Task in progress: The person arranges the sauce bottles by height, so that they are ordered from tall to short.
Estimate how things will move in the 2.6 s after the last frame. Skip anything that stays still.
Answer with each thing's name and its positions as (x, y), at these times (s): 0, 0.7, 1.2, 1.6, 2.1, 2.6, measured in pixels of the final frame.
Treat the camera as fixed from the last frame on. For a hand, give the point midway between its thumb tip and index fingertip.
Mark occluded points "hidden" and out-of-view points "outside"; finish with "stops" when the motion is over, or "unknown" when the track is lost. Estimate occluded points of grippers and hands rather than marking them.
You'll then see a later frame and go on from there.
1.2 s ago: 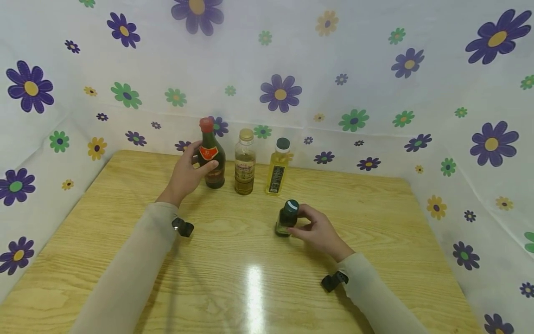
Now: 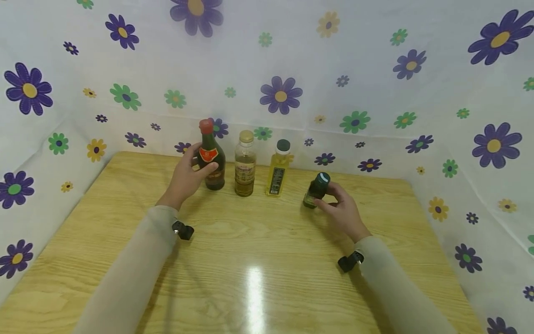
small dark green bottle: (316, 190) (307, 180) stops
right hand: (316, 192) (308, 180) stops

